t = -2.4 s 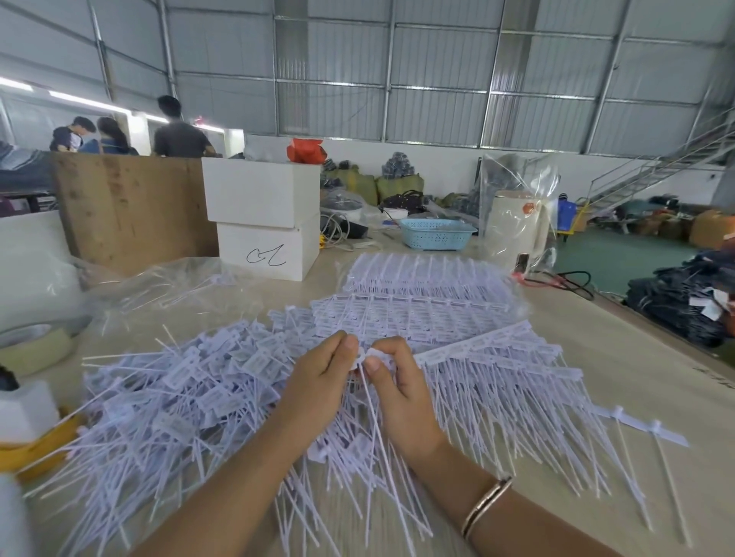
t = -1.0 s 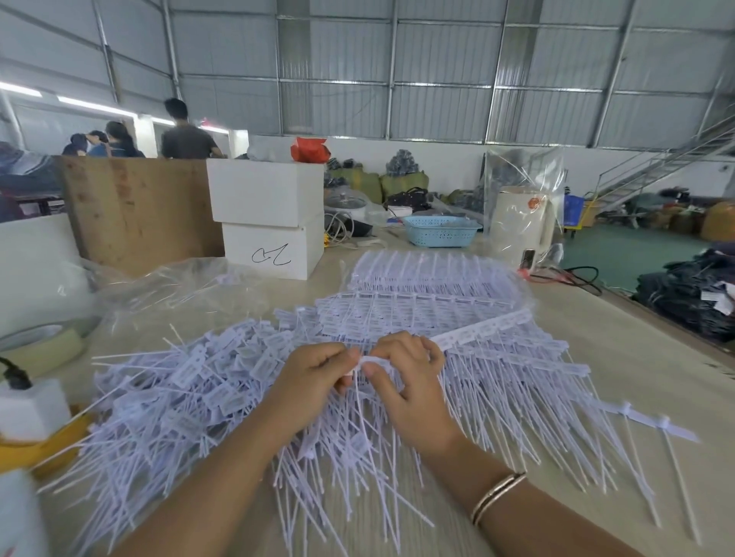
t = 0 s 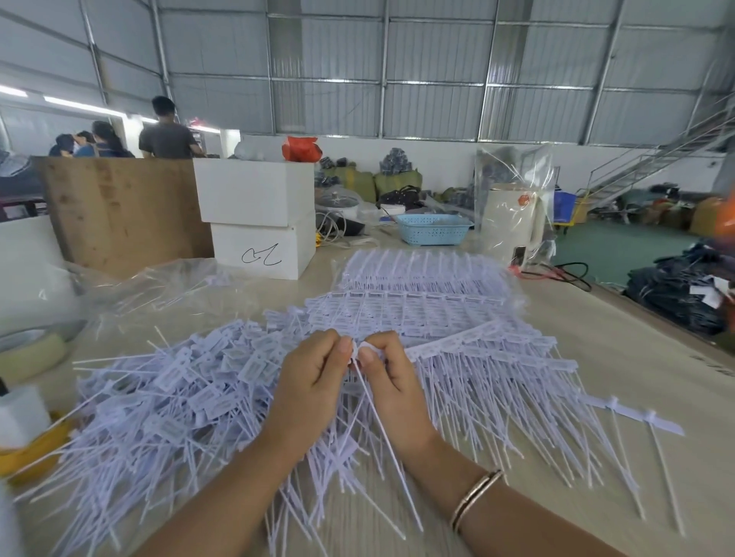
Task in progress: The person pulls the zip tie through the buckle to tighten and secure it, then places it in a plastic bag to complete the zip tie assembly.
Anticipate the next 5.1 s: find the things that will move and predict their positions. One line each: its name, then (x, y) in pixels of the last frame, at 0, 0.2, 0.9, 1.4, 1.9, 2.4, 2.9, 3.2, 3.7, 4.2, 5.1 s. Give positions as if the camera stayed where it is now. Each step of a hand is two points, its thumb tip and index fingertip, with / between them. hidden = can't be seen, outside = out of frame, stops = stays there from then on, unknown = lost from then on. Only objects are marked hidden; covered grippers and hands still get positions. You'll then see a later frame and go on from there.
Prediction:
strip of white zip ties: (436, 350) (458, 355) (444, 356) (426, 369) (431, 341) (447, 333) (429, 347) (425, 355) (436, 330) (422, 334) (398, 357)
white zip tie: (367, 396) (353, 365) hidden hidden hidden hidden hidden hidden hidden hidden hidden
left hand: (347, 338)/(339, 369) (324, 317)/(339, 343) (367, 338)/(351, 367) (331, 330)/(331, 353) (329, 307)/(339, 334) (295, 306)/(280, 335) (336, 324)/(331, 345) (340, 327)/(332, 344) (313, 319)/(320, 339) (263, 304)/(264, 326) (327, 326)/(326, 355)
right hand: (357, 348)/(354, 357) (389, 333)/(384, 349) (353, 370)/(343, 332) (346, 349)/(349, 348) (339, 321)/(348, 326) (357, 309)/(340, 305) (337, 338)/(313, 288) (337, 347)/(361, 355) (330, 330)/(330, 334) (330, 331)/(326, 311) (345, 348)/(354, 360)

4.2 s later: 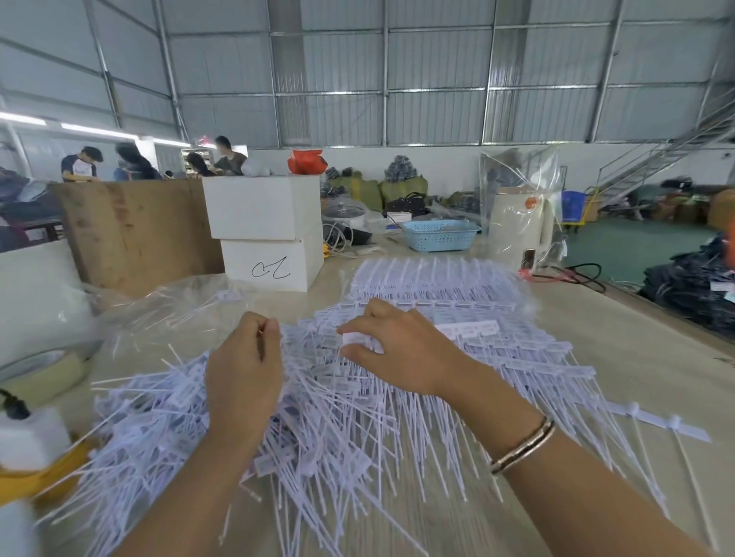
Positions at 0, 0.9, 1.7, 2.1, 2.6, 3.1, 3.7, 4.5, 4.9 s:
strip of white zip ties: (431, 345) (407, 368) (419, 340) (409, 346) (396, 353) (398, 344) (387, 352) (385, 350) (376, 345)
white zip tie: hidden (350, 375) (323, 358) hidden hidden hidden hidden hidden hidden
left hand: (271, 320)/(273, 341) (335, 339)/(335, 369) (303, 313)/(317, 342) (293, 341)/(257, 324) (343, 333)/(349, 359) (304, 315)/(309, 348) (360, 333)/(354, 357) (316, 318)/(314, 357) (300, 339)/(264, 332)
right hand: (338, 345)/(334, 324) (354, 361)/(363, 373) (363, 313)/(357, 319) (368, 329)/(347, 311) (349, 351)/(357, 351) (348, 329)/(339, 339) (348, 366)/(323, 301) (341, 331)/(343, 336) (366, 331)/(343, 307)

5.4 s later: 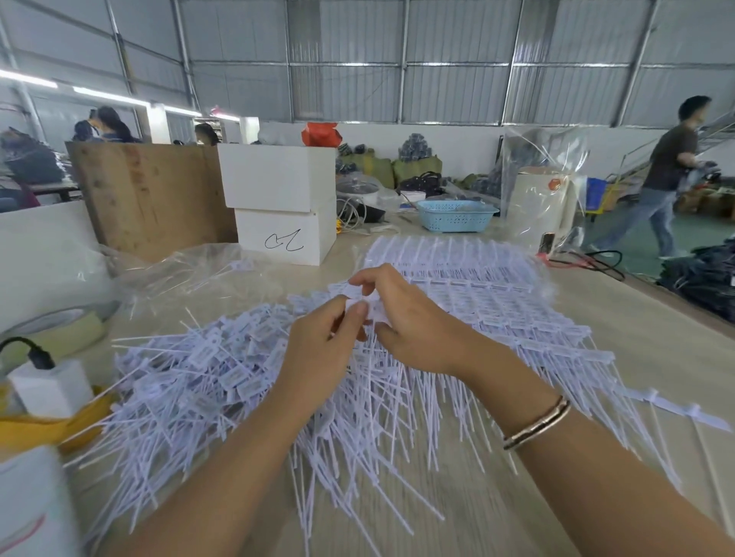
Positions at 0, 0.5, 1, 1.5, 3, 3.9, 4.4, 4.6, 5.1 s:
strip of white zip ties: (385, 319) (383, 312) (378, 294) (394, 271) (350, 290) hidden hidden hidden hidden
strip of white zip ties: (536, 354) (536, 354) (536, 354) (536, 354) (536, 354) (512, 356) (522, 321) (530, 293) (522, 304)
white zip tie: hidden (360, 339) (360, 331) (301, 312) hidden hidden hidden hidden hidden
left hand: (362, 299)/(361, 331) (363, 286)/(367, 319) (334, 269)/(354, 297) (310, 294)/(293, 311) (290, 276)/(279, 289) (366, 347)/(348, 364) (355, 332)/(351, 349) (349, 331)/(347, 347) (366, 346)/(373, 352)
right hand: (379, 323)/(351, 283) (371, 310)/(374, 317) (364, 284)/(365, 285) (404, 278)/(381, 253) (323, 282)/(320, 279) (411, 321)/(408, 311) (444, 271)/(438, 273) (453, 251)/(447, 256) (420, 257)/(433, 259)

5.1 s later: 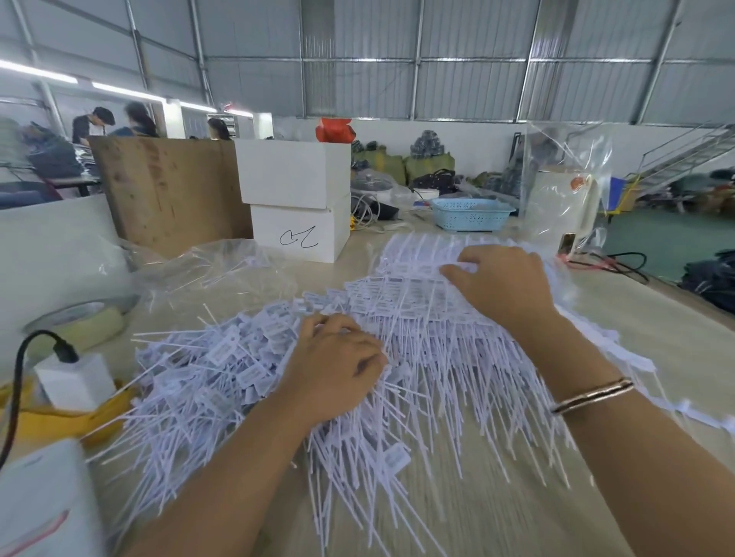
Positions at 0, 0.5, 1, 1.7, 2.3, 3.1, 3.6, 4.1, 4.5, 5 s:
strip of white zip ties: (551, 308) (526, 278) (487, 340) (489, 336) (482, 330) (480, 341) (480, 334) (488, 349) (498, 344) (492, 345)
left hand: (385, 347)/(391, 353) (356, 293)/(380, 296) (354, 301)/(359, 331) (355, 298)/(365, 330) (350, 292)/(372, 321) (366, 315)/(366, 343) (362, 320)/(365, 338) (378, 361)/(374, 343) (387, 344)/(374, 356) (372, 313)/(374, 342)
right hand: (442, 256)/(454, 259) (459, 236)/(471, 258) (384, 322)/(380, 320) (363, 318)/(369, 326) (369, 312)/(378, 325) (370, 340)/(369, 297) (390, 342)/(387, 316) (400, 348)/(394, 328) (403, 357)/(392, 338) (391, 334)/(375, 318)

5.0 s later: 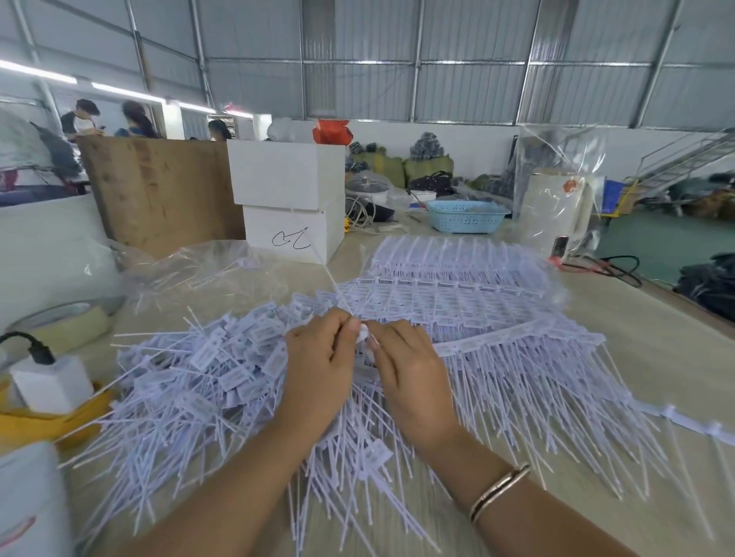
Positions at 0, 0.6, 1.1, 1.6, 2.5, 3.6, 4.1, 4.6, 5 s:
strip of white zip ties: (465, 348) (469, 348) (466, 348) (461, 349) (467, 347) (446, 335) (450, 345) (458, 325) (444, 334)
white zip tie: hidden hidden hidden (410, 399) (332, 306) hidden hidden hidden hidden
white zip tie: hidden hidden hidden hidden hidden (366, 340) (373, 347) (297, 269) hidden
left hand: (354, 315)/(356, 344) (327, 323)/(328, 319) (369, 376)/(385, 358) (382, 362)/(376, 365) (334, 311)/(337, 328) (372, 333)/(370, 331) (372, 338)/(371, 335) (315, 290)/(329, 303) (324, 315)/(326, 291)
right hand: (374, 337)/(360, 320) (384, 350)/(366, 323) (396, 359)/(380, 313) (384, 367)/(370, 350) (401, 331)/(389, 348) (380, 332)/(362, 333) (382, 340)/(390, 344) (384, 307)/(383, 316) (393, 327)/(369, 297)

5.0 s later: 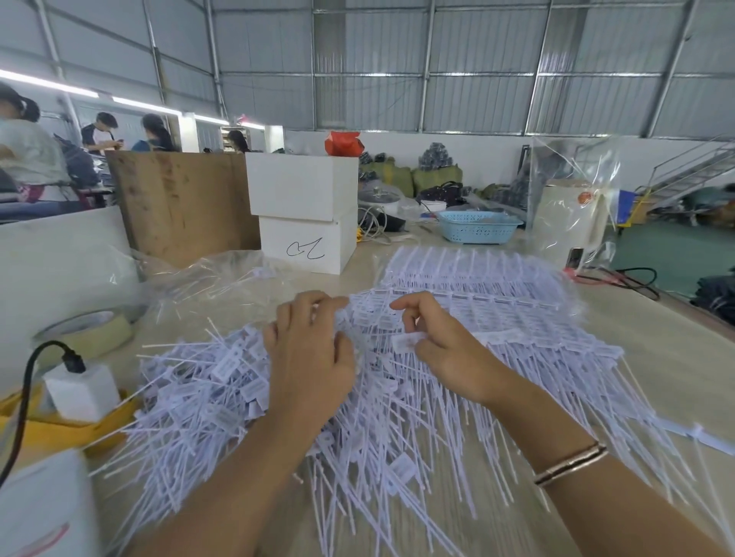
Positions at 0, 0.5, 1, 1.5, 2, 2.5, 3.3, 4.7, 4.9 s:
strip of white zip ties: (465, 348) (449, 347) (463, 310) (462, 298) (473, 301) (460, 306) (457, 300) (447, 294) (443, 291)
white zip tie: hidden (397, 353) (396, 322) (383, 325) (380, 319) hidden hidden hidden hidden
white zip tie: hidden hidden hidden hidden hidden (412, 307) (382, 282) hidden hidden
left hand: (345, 327)/(347, 303) (393, 321)/(392, 329) (409, 271)/(403, 282) (412, 271)/(404, 275) (393, 293)/(394, 300) (425, 280)/(417, 291) (391, 261)/(381, 270) (436, 275)/(428, 281) (428, 270)/(421, 282)
right hand: (413, 339)/(390, 310) (401, 340)/(396, 339) (407, 290)/(425, 303) (421, 277)/(417, 291) (448, 284)/(415, 263) (416, 304)/(406, 266) (418, 275)/(414, 288) (425, 298)/(450, 312) (425, 283)/(436, 295)

